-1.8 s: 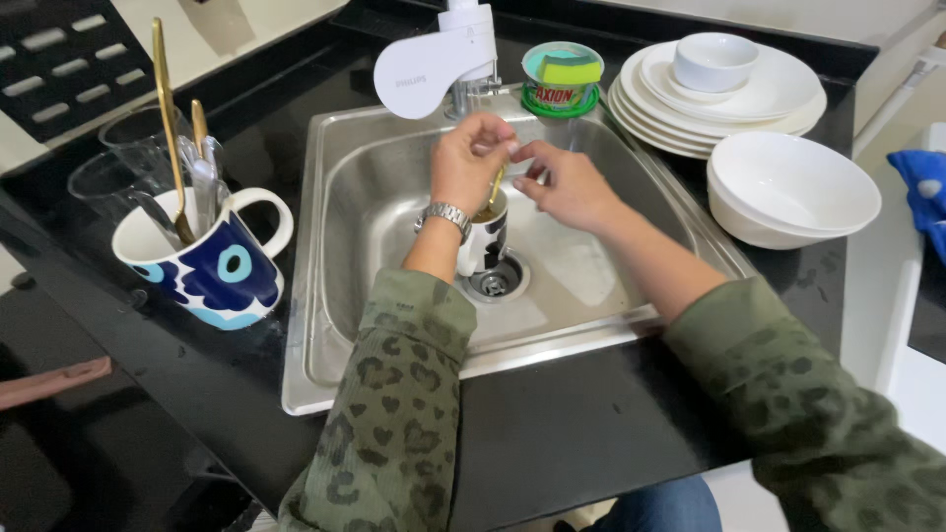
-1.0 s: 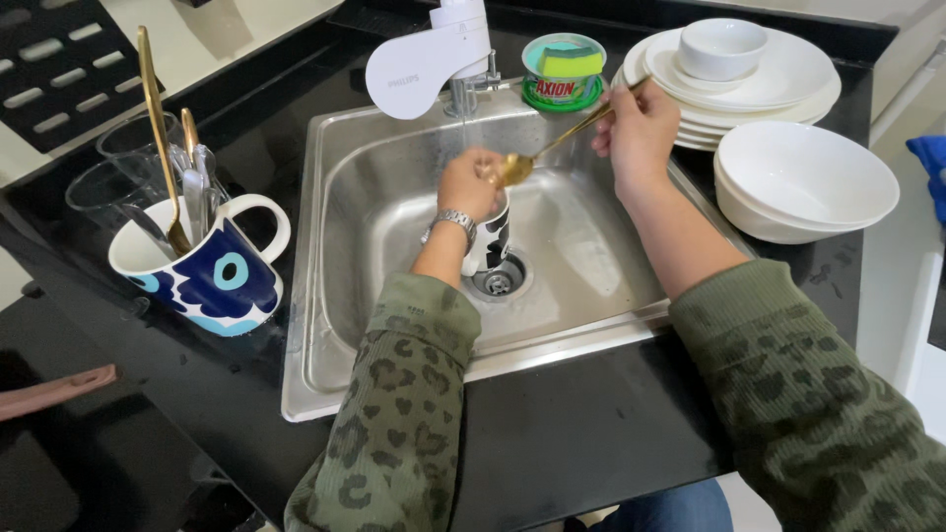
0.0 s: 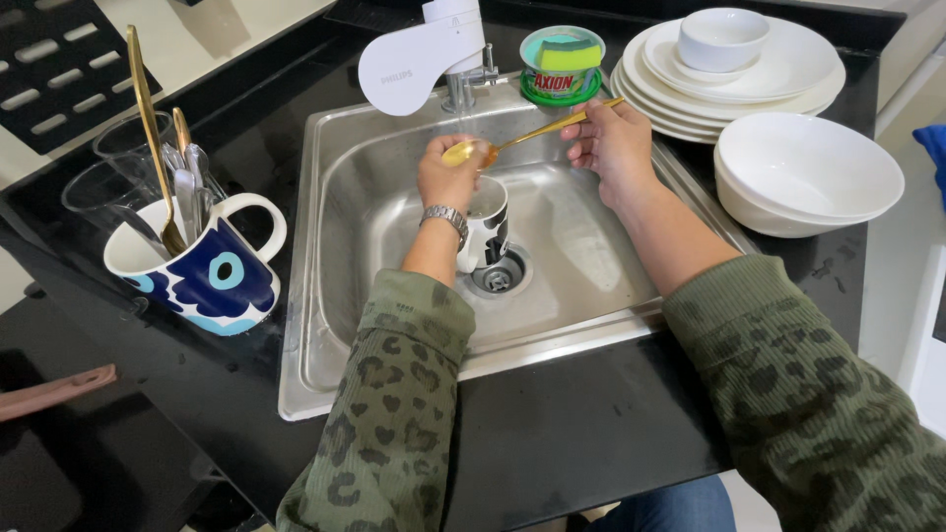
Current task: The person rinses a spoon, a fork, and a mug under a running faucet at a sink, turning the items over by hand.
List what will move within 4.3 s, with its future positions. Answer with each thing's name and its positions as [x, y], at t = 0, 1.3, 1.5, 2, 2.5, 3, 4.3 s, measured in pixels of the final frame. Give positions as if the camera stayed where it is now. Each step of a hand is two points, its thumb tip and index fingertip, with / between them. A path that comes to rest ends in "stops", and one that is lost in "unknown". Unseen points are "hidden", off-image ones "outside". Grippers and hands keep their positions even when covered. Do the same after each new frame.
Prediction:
gold spoon: [532, 134] [555, 123] [551, 119] [520, 135] [504, 145] [455, 153] [428, 168]
left hand: [488, 148]/[473, 149] [492, 139]/[488, 126] [483, 133]/[481, 124] [454, 118]/[458, 121] [499, 150]/[502, 156] [475, 138]/[465, 151] [448, 151]/[442, 165]
right hand: [595, 110]/[583, 119] [621, 90]/[613, 112] [617, 90]/[610, 115] [579, 98]/[572, 118] [550, 118]/[535, 134] [537, 137]/[519, 143] [498, 222]/[470, 162]

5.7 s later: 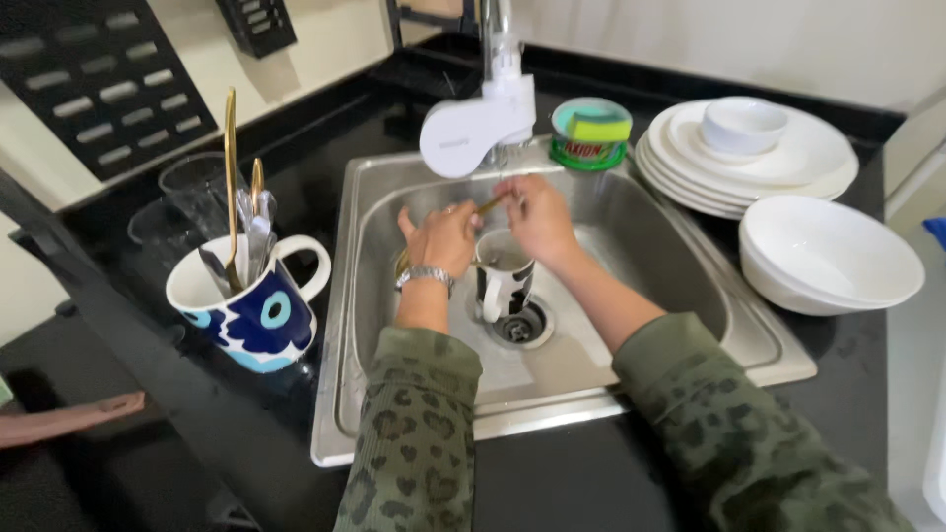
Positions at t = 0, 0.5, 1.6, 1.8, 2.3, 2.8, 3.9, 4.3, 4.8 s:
gold spoon: [461, 220] [500, 213] [575, 206] [572, 199] [576, 195] [575, 199] [570, 196] [567, 192] [566, 190]
left hand: [478, 219]/[481, 223] [509, 219]/[509, 229] [546, 226]/[531, 219] [517, 215]/[516, 210] [514, 218]/[515, 205] [496, 211]/[514, 204] [513, 214]/[512, 196] stops
right hand: [504, 196]/[491, 192] [522, 179]/[512, 194] [632, 164]/[617, 178] [616, 165]/[604, 178] [630, 164]/[616, 177] [629, 170]/[617, 178] [632, 157]/[617, 172] [629, 157]/[614, 170] [622, 162]/[607, 167]

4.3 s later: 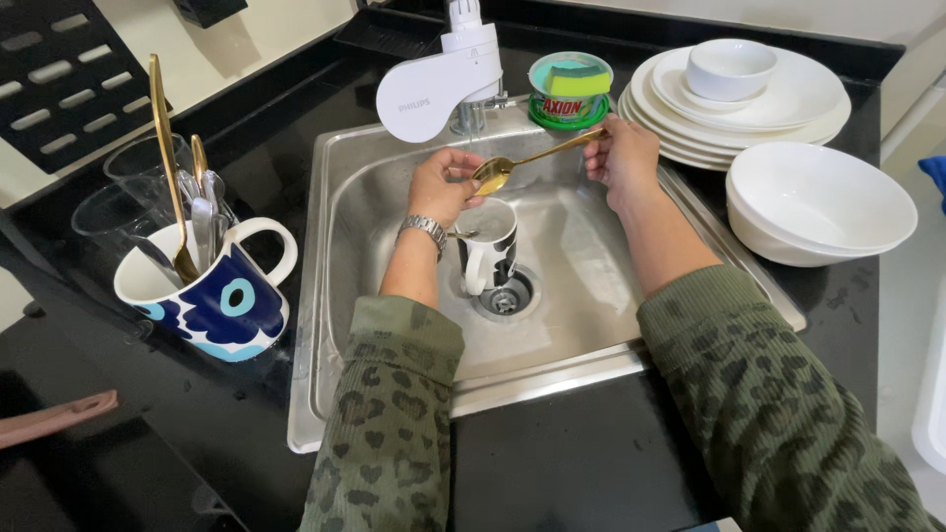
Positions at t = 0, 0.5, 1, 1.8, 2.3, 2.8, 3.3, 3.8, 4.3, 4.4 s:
gold spoon: [542, 154] [541, 151] [531, 134] [380, 178] [121, 76] [104, 225] [140, 220] [181, 215] stops
left hand: [487, 184]/[488, 157] [486, 188]/[489, 155] [465, 167]/[465, 153] [396, 278]/[413, 242] [423, 290]/[441, 277] [423, 287]/[444, 273] [452, 281]/[453, 278] [456, 309]/[448, 313] [588, 298]/[590, 292] [666, 367]/[636, 345]
right hand: [608, 112]/[593, 127] [601, 118]/[586, 124] [599, 92]/[582, 107] [435, 120]/[429, 133] [331, 20]/[316, 20] [97, 154]/[104, 164] [561, 156]/[550, 163] [634, 153]/[620, 150] [533, 171]/[533, 176] [539, 148]/[535, 159]

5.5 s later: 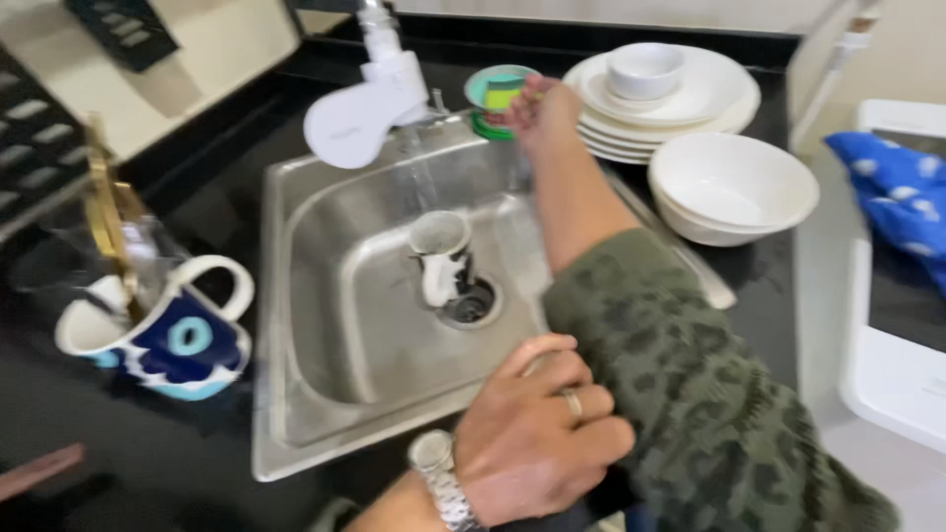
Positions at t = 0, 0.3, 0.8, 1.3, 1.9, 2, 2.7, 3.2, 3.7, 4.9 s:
silver spoon: hidden hidden hidden hidden hidden hidden [431, 235] [473, 165] [468, 172] [446, 229]
left hand: [565, 416]/[578, 412] [412, 225]/[421, 211] [410, 186]/[416, 184] [445, 199]/[452, 195] [402, 212]/[413, 205] [409, 214]/[414, 206] [409, 200]/[419, 191] [442, 212]/[433, 205] [434, 203]/[439, 205] [447, 190]/[443, 202]
right hand: [534, 85]/[530, 77] [462, 150]/[448, 159] [383, 387]/[397, 353] [388, 414]/[392, 400] [430, 232]/[433, 237] [439, 248]/[439, 249] [437, 230]/[444, 233] [502, 131]/[496, 137] [472, 155]/[468, 171] [445, 249]/[450, 263]

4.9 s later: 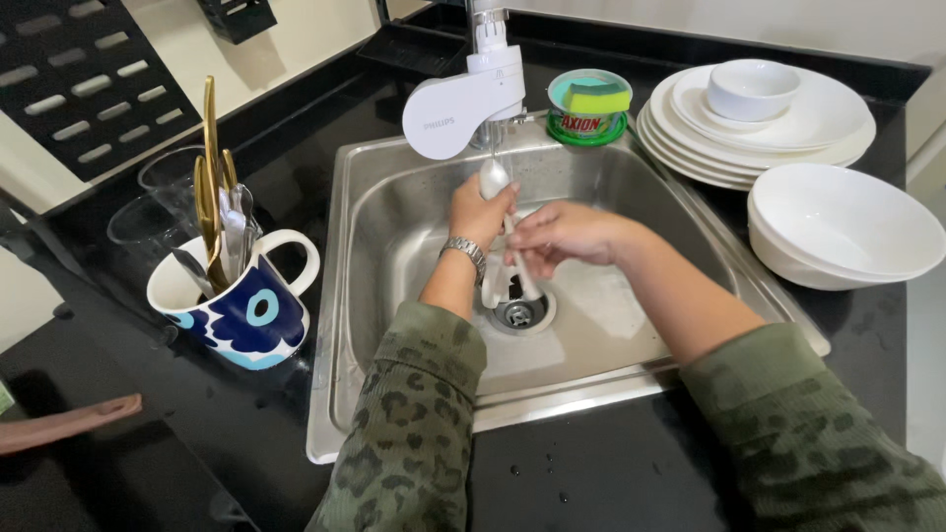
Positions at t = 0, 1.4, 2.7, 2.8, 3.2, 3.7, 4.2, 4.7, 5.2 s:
silver spoon: [510, 226] [521, 225] [528, 198] [519, 197] [502, 193] [538, 187] [532, 171] [525, 193] [537, 224]
left hand: [515, 187]/[509, 198] [511, 181]/[504, 171] [497, 159]/[482, 157] [482, 152]/[470, 154] [435, 163]/[421, 157] [493, 169]/[481, 157] [501, 177]/[488, 166] [501, 186]/[498, 196] [501, 189]/[500, 197]
right hand: [509, 246]/[511, 261] [504, 222]/[506, 227] [519, 199]/[513, 210] [522, 202]/[514, 213] [531, 207]/[521, 203] [554, 192]/[551, 188] [555, 187]/[559, 196] [540, 212]/[536, 212] [535, 237]/[534, 251]

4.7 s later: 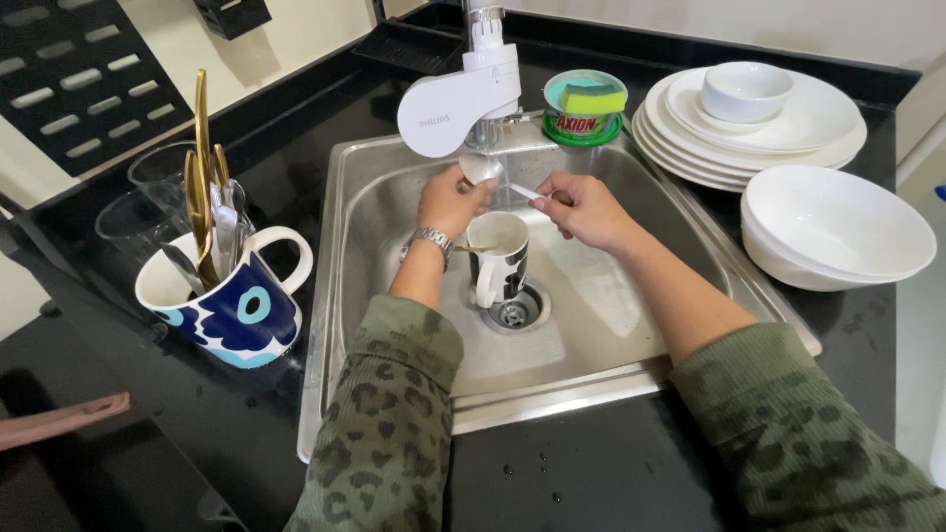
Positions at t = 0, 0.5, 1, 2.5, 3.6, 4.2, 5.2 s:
silver spoon: [520, 191] [533, 221] [525, 209] [452, 207] [99, 150] hidden hidden
gold fork: [473, 250] [473, 250] [473, 250] [473, 250] [473, 250] [473, 250] [539, 144]
left hand: [497, 184]/[494, 193] [497, 186]/[495, 194] [479, 165]/[485, 171] [435, 283]/[440, 272] [452, 284]/[446, 282] [456, 278]/[454, 273] [457, 179]/[467, 190]
right hand: [536, 210]/[532, 210] [531, 235]/[530, 249] [534, 223]/[531, 234] [456, 175]/[451, 181] [92, 85]/[88, 110] [298, 164]/[302, 156] [586, 102]/[564, 123]

